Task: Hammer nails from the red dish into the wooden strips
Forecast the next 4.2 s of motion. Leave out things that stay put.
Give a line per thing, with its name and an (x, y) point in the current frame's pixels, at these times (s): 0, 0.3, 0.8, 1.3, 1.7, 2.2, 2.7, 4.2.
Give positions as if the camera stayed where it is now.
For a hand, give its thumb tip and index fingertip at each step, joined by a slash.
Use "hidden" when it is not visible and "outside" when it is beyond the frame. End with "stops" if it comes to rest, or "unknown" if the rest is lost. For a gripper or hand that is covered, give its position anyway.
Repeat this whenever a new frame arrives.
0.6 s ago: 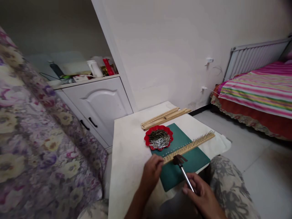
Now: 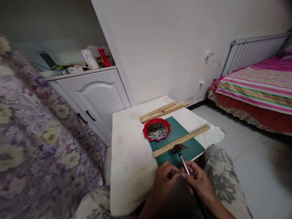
claw hammer: (182, 160) (182, 159) (182, 158) (181, 159) (177, 158) (166, 156) (171, 162) (172, 165)
metal nail: (179, 174) (177, 172) (152, 158) (158, 151) (160, 151) (158, 151) (157, 152) hidden
left hand: (178, 175)/(179, 176) (176, 172)/(176, 172) (158, 154)/(159, 156) (158, 151)/(160, 152) (159, 151)/(161, 153) (158, 153)/(160, 155) (157, 153)/(159, 153) (151, 135)/(151, 137)
right hand: (181, 172)/(183, 168) (180, 170)/(182, 167) (181, 168)/(182, 168) (180, 168)/(181, 169) (177, 169)/(177, 168) (169, 168)/(167, 166) (174, 174)/(174, 175) (175, 178)/(175, 178)

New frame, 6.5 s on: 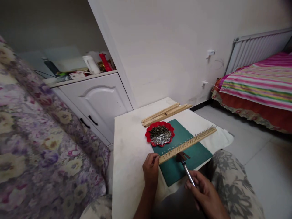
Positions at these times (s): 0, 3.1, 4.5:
left hand: (158, 157)/(159, 158) (153, 140)/(154, 142) (182, 185)/(184, 187)

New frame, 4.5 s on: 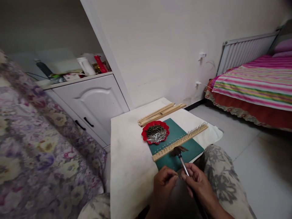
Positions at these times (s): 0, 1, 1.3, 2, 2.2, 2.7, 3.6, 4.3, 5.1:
claw hammer: (182, 162) (180, 162) (180, 162) (163, 161) (162, 161) (171, 171) (172, 169) (172, 171) (181, 163)
metal nail: (178, 174) (156, 157) (157, 157) hidden hidden hidden hidden hidden hidden
left hand: (175, 177)/(177, 179) (155, 158)/(157, 159) (156, 157)/(158, 158) (155, 159)/(158, 159) (155, 159)/(158, 160) (147, 149)/(150, 149) (146, 138)/(147, 139) (146, 148)/(147, 151) (175, 182)/(175, 181)
right hand: (181, 172)/(182, 171) (180, 174)/(181, 174) (180, 174)/(181, 173) (167, 174)/(164, 173) (167, 174)/(165, 174) (173, 185)/(174, 185) (175, 184)/(175, 181) (175, 185)/(175, 184) (179, 175)/(180, 172)

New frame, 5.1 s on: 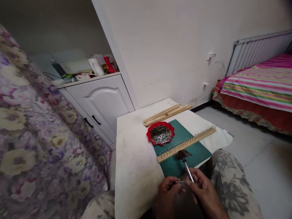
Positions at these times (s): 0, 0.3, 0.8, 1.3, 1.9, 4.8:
claw hammer: (187, 165) (186, 165) (185, 165) (185, 166) (183, 166) (178, 174)
metal nail: (180, 182) (160, 169) (159, 163) (156, 161) (157, 158) hidden
left hand: (180, 185)/(180, 184) (161, 171)/(161, 171) (160, 168)/(161, 168) (157, 161)/(158, 161) (157, 159)/(159, 160) (143, 145)/(145, 147)
right hand: (185, 178)/(186, 175) (185, 177)/(186, 176) (185, 177)/(185, 176) (185, 178)/(186, 177) (183, 178)/(185, 178) (183, 190)/(182, 187)

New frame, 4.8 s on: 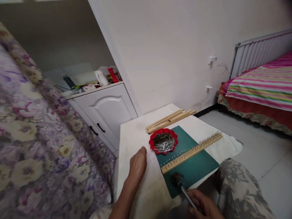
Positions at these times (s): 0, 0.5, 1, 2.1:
claw hammer: (183, 189) (192, 181) (192, 181) (188, 182)
metal nail: hidden (190, 203) (182, 193) (163, 170)
left hand: (146, 155)/(147, 156) (185, 204)/(186, 207) (178, 192)/(178, 192) (163, 171)/(164, 172)
right hand: (188, 207)/(187, 203) (194, 198)/(195, 196) (193, 196)/(193, 195) (190, 198)/(191, 198)

